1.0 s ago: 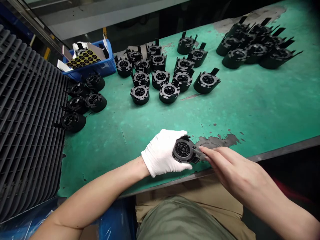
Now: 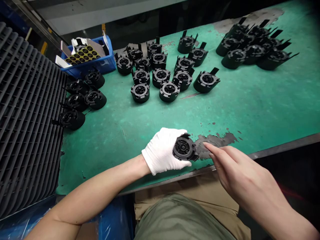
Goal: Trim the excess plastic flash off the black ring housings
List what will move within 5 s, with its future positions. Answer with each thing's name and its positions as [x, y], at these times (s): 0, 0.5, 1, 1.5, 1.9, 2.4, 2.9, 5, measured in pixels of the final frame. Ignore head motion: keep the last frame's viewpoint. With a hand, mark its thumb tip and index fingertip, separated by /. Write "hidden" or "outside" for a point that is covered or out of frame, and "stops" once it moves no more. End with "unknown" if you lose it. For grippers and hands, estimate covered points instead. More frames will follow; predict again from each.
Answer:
black ring housing: [184, 147] [183, 148] [182, 146] [183, 143] [182, 141] [183, 139] [182, 139] [167, 150]
thin metal trimming blade: [204, 148] [200, 145] [202, 142] [206, 138] [214, 137] [213, 145] [218, 144] [176, 153]
left hand: [193, 165]/[188, 140] [192, 171]/[188, 137] [192, 168]/[190, 140] [186, 161]/[182, 138] [187, 162]/[173, 123] [174, 144]/[175, 144] [163, 119]/[177, 121] [166, 169]/[162, 134]
right hand: [214, 157]/[201, 142] [207, 151]/[196, 141] [202, 145]/[198, 142] [210, 143]/[202, 136] [207, 141]/[202, 131] [213, 149]/[201, 140] [221, 150]/[205, 138] [191, 161]/[177, 150]

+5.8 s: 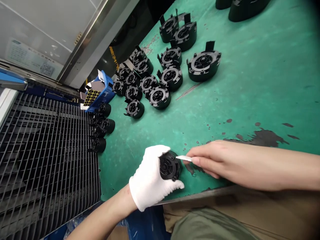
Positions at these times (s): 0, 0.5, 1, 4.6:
black ring housing: [169, 167] [173, 168] [172, 171] [105, 156]
black ring housing: [119, 87] [119, 87] [119, 87] [180, 170]
thin metal trimming blade: [185, 159] [185, 162] [175, 167] [226, 150]
left hand: [182, 186]/[166, 150] [179, 181]/[165, 173] [177, 180]/[171, 176] [170, 172]/[168, 157]
right hand: [188, 159]/[203, 177] [199, 170]/[180, 158] [186, 172]/[186, 174] [233, 162]/[209, 144]

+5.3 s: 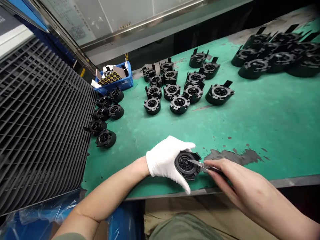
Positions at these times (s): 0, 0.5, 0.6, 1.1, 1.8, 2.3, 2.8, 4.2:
black ring housing: [187, 164] [187, 164] [187, 164] [186, 170] [188, 174] stops
thin metal trimming blade: [201, 165] [204, 163] [208, 163] [205, 166] [199, 167] [197, 166] stops
left hand: [191, 200]/[195, 151] [193, 195]/[195, 151] [192, 198]/[193, 156] [183, 202]/[183, 156] [190, 200]/[199, 161] [190, 198]/[199, 162] [190, 197]/[197, 166] [190, 197]/[194, 169]
right hand: [210, 172]/[204, 166] [212, 171]/[206, 164] [215, 172]/[208, 164] [212, 172]/[201, 165] [208, 175]/[197, 164] [206, 169]/[198, 167] [205, 167]/[199, 167] [205, 166]/[204, 168]

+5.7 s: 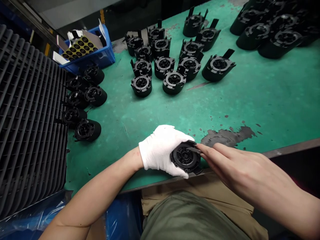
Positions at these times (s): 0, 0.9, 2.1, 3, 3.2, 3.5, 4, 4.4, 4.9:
black ring housing: [186, 157] [186, 156] [186, 151] [186, 147] stops
thin metal trimming blade: [195, 150] [194, 149] [204, 145] [192, 143] [191, 147] [189, 148] [188, 144] [187, 147] [191, 147]
left hand: [192, 181]/[194, 144] [192, 179]/[192, 149] [196, 177]/[190, 145] [197, 172]/[190, 137] [197, 172]/[191, 137] [197, 172]/[191, 137] [197, 171]/[189, 141] stops
right hand: [210, 156]/[198, 150] [226, 160]/[199, 153] [216, 150]/[204, 144] [203, 146]/[194, 143] [210, 152]/[191, 144] [214, 156]/[189, 145] [205, 150]/[187, 143] [213, 151]/[187, 141] [214, 151]/[194, 147]

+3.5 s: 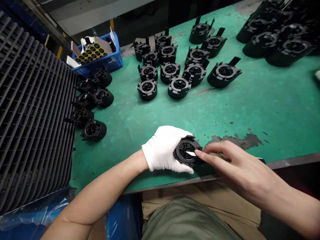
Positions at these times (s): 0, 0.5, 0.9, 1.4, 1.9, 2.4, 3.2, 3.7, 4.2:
thin metal trimming blade: [193, 153] [191, 149] [190, 152] [195, 152] [192, 149] [191, 149] [198, 160] [203, 148] [198, 147]
left hand: [199, 178]/[194, 142] [200, 177]/[192, 146] [200, 176]/[193, 146] [201, 177]/[193, 147] [199, 175]/[190, 146] [197, 173]/[190, 149] [196, 173]/[189, 149] [198, 174]/[190, 149] [199, 174]/[192, 148]
right hand: [218, 162]/[193, 150] [209, 156]/[190, 148] [216, 157]/[190, 146] [218, 158]/[197, 152] [217, 145]/[195, 151] [210, 144]/[198, 150] [206, 150]/[194, 150] [203, 143]/[199, 146] [229, 155]/[196, 142]

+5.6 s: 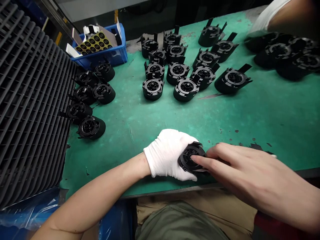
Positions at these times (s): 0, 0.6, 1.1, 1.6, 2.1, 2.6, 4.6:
black ring housing: [193, 158] [193, 157] [194, 158] [195, 158] [190, 152] stops
thin metal trimming blade: [200, 167] [201, 163] [204, 167] [213, 168] [222, 172] [208, 167] hidden
left hand: [201, 180]/[193, 157] [199, 178]/[192, 156] [200, 178]/[193, 155] [199, 178]/[196, 151] [193, 167]/[198, 131] [198, 183]/[190, 141] [197, 175]/[187, 140]
right hand: [220, 162]/[195, 159] [210, 152]/[198, 157] [207, 155]/[196, 157] [209, 155]/[205, 157] [229, 184]/[212, 159] [217, 177]/[206, 163] unknown

